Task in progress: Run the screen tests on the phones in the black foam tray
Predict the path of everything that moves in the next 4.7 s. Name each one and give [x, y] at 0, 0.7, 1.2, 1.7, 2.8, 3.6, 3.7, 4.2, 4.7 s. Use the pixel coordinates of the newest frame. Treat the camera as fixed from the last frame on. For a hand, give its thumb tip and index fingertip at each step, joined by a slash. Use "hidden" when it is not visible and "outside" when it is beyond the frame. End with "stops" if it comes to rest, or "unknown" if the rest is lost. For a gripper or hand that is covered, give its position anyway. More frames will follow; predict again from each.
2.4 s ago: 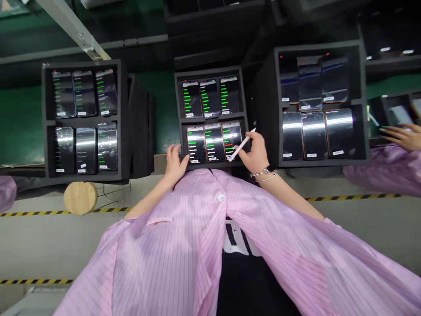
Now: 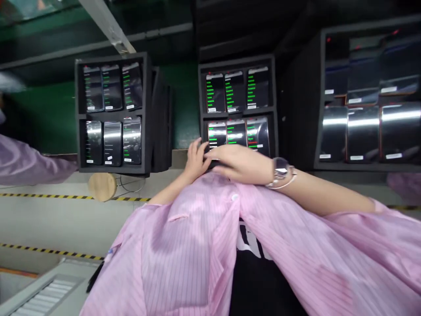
left hand: [211, 156]/[208, 144] [214, 158]/[208, 142] [211, 159]/[206, 143] [213, 158]/[204, 141] [206, 150]/[202, 144] [211, 168]/[208, 153] [213, 168]/[211, 156] [214, 168]/[209, 150] [217, 165]/[208, 148]
right hand: [213, 173]/[202, 162] [230, 162]/[230, 151] [231, 163]/[230, 152] [244, 155]/[249, 140] [262, 145]/[276, 131] [245, 167]/[249, 149] [237, 167]/[237, 153] [242, 169]/[246, 152] [233, 166]/[232, 151]

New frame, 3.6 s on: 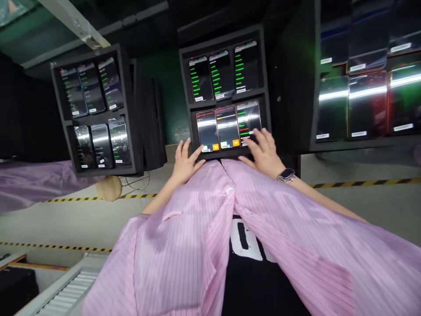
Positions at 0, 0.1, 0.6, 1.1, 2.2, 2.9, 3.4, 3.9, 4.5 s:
black foam tray with six phones: [226, 99] [226, 99] [226, 99] [226, 99] [230, 93] [221, 107] stops
left hand: [205, 161]/[200, 146] [206, 161]/[204, 148] [208, 161]/[201, 143] [210, 158]/[200, 140] [192, 147]/[195, 140] [208, 101]/[200, 93] [202, 96]/[190, 81] [202, 94]/[191, 85] [204, 59]/[200, 55]
right hand: [239, 157]/[242, 138] [230, 158]/[229, 143] [236, 158]/[239, 141] [226, 157]/[225, 142] unknown

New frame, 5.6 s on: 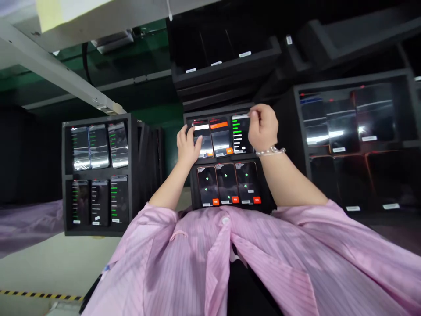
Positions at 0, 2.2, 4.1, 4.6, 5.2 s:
left hand: [201, 134]/[195, 127] [207, 199]/[196, 182] [188, 165]/[189, 158] [195, 185]/[188, 163] [198, 162]/[194, 154]
right hand: [250, 114]/[244, 113] [267, 189]/[265, 179] [268, 169]/[271, 155] [274, 170]/[274, 159] [263, 160]/[261, 153]

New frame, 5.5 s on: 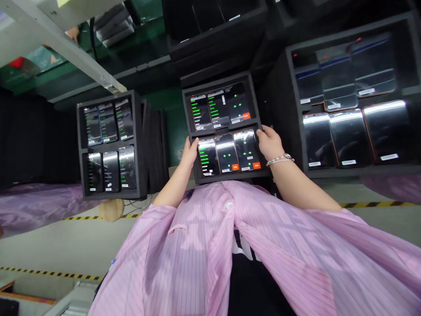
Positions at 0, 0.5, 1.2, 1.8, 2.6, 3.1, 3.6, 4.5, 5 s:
black foam tray with six phones: [224, 130] [223, 131] [223, 131] [223, 131] [223, 129] [235, 117] [232, 118] [225, 128] [225, 129]
left hand: [198, 136]/[194, 133] [205, 129]/[195, 120] [204, 133]/[195, 117] [204, 132]/[194, 116] [194, 160]/[197, 156] [200, 168]/[197, 156] [199, 183]/[184, 157] [203, 172]/[195, 159] [202, 173]/[194, 159]
right hand: [257, 131]/[258, 126] [218, 133]/[217, 121] [240, 122]/[245, 108] [231, 121]/[235, 107] [258, 143]/[258, 145] unknown

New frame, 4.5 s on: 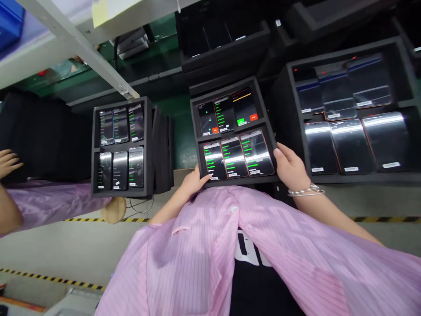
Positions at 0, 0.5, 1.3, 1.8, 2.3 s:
black foam tray with six phones: [232, 133] [232, 133] [228, 138] [228, 135] [292, 114]
left hand: [209, 175]/[201, 163] [209, 176]/[200, 162] [206, 171]/[199, 161] [202, 170]/[198, 160] [229, 169]/[226, 147]
right hand: [271, 151]/[272, 146] [268, 157]/[274, 145] [236, 140]/[238, 129] [266, 149]/[264, 150] [365, 164]/[367, 157]

